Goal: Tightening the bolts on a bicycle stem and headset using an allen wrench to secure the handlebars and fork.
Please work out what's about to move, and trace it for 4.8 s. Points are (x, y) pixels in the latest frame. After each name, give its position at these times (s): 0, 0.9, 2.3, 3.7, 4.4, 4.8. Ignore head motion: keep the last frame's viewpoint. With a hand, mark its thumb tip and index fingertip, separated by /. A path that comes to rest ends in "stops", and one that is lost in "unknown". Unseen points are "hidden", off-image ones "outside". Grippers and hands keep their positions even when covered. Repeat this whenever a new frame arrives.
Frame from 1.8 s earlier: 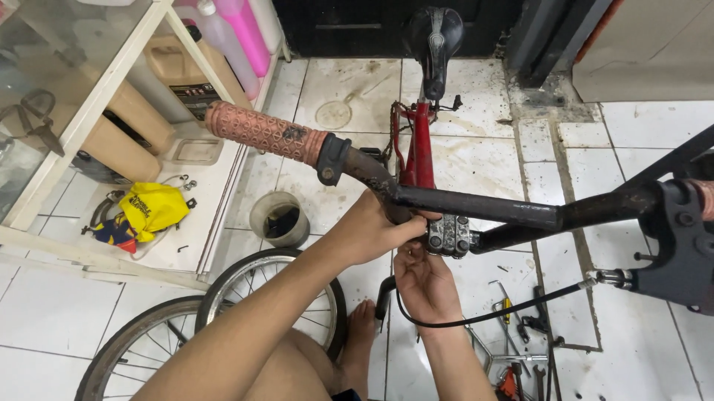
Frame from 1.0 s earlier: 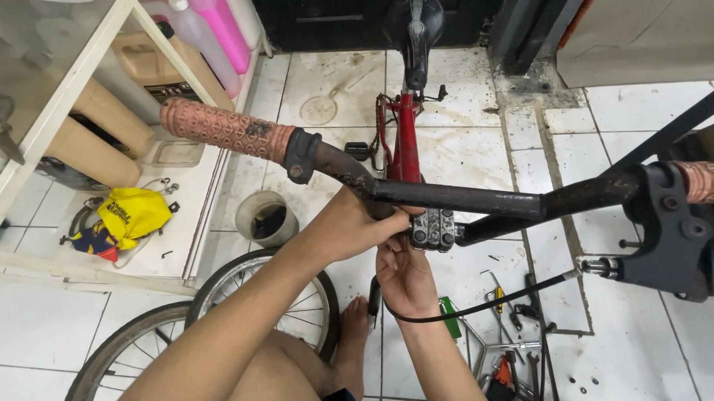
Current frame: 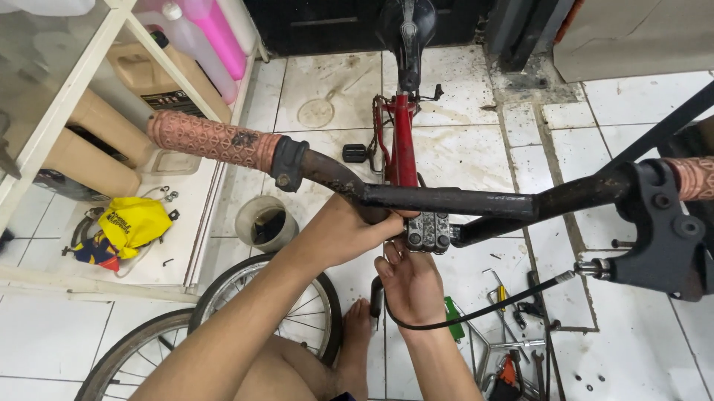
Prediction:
left hand: (404, 215)/(404, 227) (410, 216)/(410, 228) (401, 216)/(413, 217) (401, 217)/(395, 220) stops
right hand: (405, 239)/(402, 238) (398, 239)/(402, 229) (409, 258)/(413, 260) (398, 242)/(395, 235) (396, 246)/(402, 236) (396, 239)/(401, 227)

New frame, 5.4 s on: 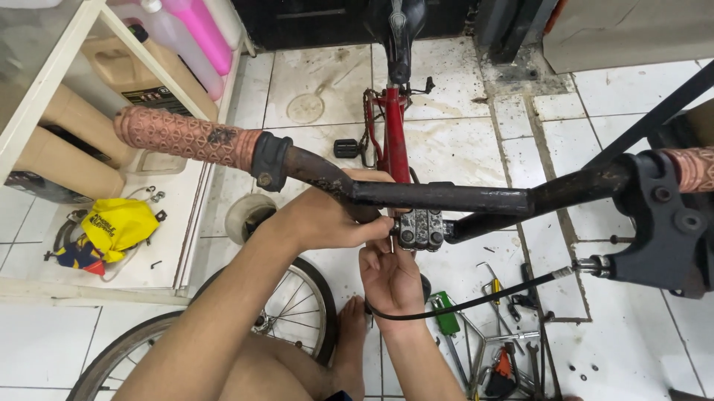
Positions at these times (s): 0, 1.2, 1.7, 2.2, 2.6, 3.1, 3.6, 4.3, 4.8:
right hand: (396, 229)/(398, 223) (401, 228)/(400, 225) (398, 230)/(395, 227) (397, 233)/(398, 229) (398, 233)/(399, 231) (395, 234)/(400, 234) (398, 232)/(399, 232) (400, 231)/(396, 235) (398, 246)/(397, 242)

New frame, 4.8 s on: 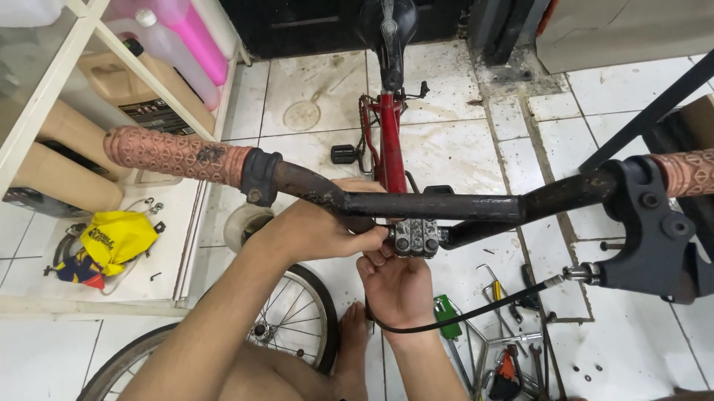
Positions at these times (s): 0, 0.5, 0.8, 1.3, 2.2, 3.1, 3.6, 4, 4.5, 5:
right hand: (395, 252)/(393, 248) (405, 248)/(409, 263) (405, 252)/(410, 266) (399, 256)/(406, 271) (389, 243)/(395, 247) (392, 245)/(397, 249) (392, 241)/(390, 233) (394, 242)/(392, 234) (394, 241)/(395, 242) (391, 240)/(392, 244)

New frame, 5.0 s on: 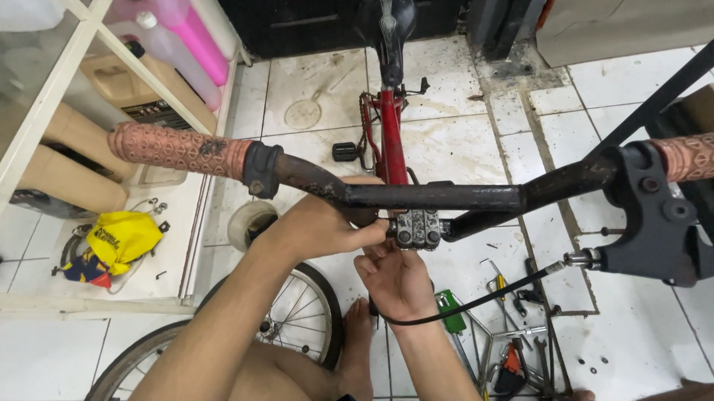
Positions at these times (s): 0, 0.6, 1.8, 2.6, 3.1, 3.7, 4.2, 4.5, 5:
red bicycle with black handlebars: (416, 213) (417, 212) (419, 211) (419, 211) (420, 208) (420, 207) (418, 206) (416, 208) (433, 209)
left hand: (394, 224)/(386, 214) (393, 222)/(387, 212) (392, 219)/(376, 221) (392, 222)/(384, 224) (417, 241)/(403, 228) (407, 228)/(387, 230) (410, 233)/(385, 226) (407, 235)/(382, 225) (381, 196)/(365, 224)
right hand: (392, 233)/(393, 237) (393, 234)/(395, 238) (398, 237)/(403, 244) (399, 235)/(404, 243) (403, 232)/(404, 241) (433, 246)/(435, 259) (425, 230)/(456, 191) (426, 228)/(450, 212) (465, 256)/(464, 242)

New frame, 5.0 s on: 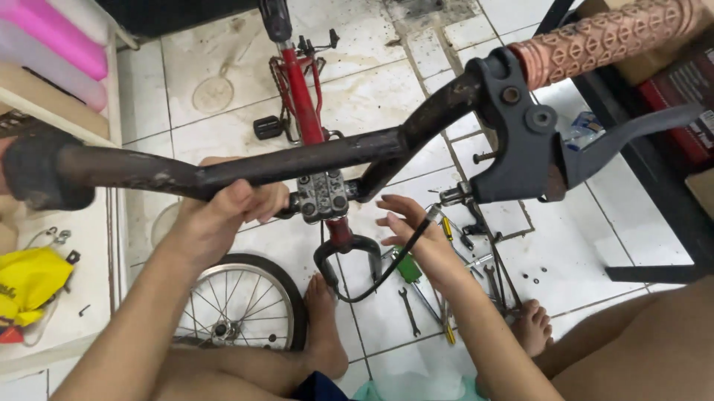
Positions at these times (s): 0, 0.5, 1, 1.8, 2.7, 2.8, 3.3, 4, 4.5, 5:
red bicycle with black handlebars: (319, 178) (344, 167) (289, 184) (318, 178) (302, 172) (289, 173) (272, 180) (267, 181) (269, 176) (251, 184)
dark offset ring wrench: (504, 275) (504, 275) (513, 274) (509, 280) (434, 248) (430, 251) (425, 217) (418, 197) (420, 201) (430, 212)
left hand: (247, 179)/(249, 212) (250, 168)/(235, 198) (203, 198)/(189, 215) (237, 184)/(214, 207) (221, 164)/(229, 211) (221, 164)/(230, 210) (228, 163)/(245, 179) (224, 160)/(237, 181) (227, 158)/(241, 174) (206, 170)/(231, 188)
right hand: (386, 215)/(389, 199) (473, 269)/(492, 265) (485, 273)/(502, 275) (490, 278)/(493, 280) (478, 280)/(429, 229) (499, 275)/(418, 232) (460, 238)/(395, 208) (462, 218)/(394, 194) (471, 215)/(396, 199) (466, 232)/(398, 205)

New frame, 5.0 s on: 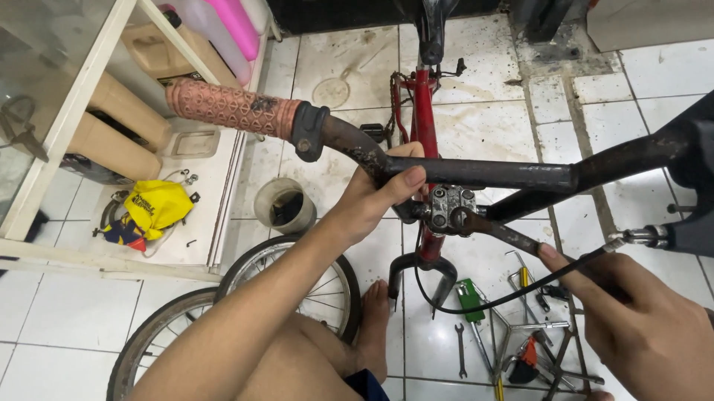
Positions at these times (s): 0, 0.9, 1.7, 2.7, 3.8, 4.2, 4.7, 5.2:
red bicycle with black handlebars: (448, 192) (447, 193) (457, 196) stops
dark offset ring wrench: (569, 263) (562, 258) (572, 265) (567, 267) (557, 266) (534, 285) (550, 288) (527, 289)
left hand: (425, 171)/(420, 189) (427, 179)/(414, 193) (432, 199)/(446, 190) (434, 199)/(447, 186) (436, 197)/(450, 188) (442, 209)/(443, 206) (449, 230)/(409, 219) (447, 236)/(410, 216)
right hand: (602, 294)/(538, 246) (603, 284)/(534, 246) (613, 297)/(561, 251) (599, 300)/(567, 263) (568, 302)/(560, 251) (549, 298)/(520, 290) (547, 296)/(531, 315) (529, 287)/(526, 318)

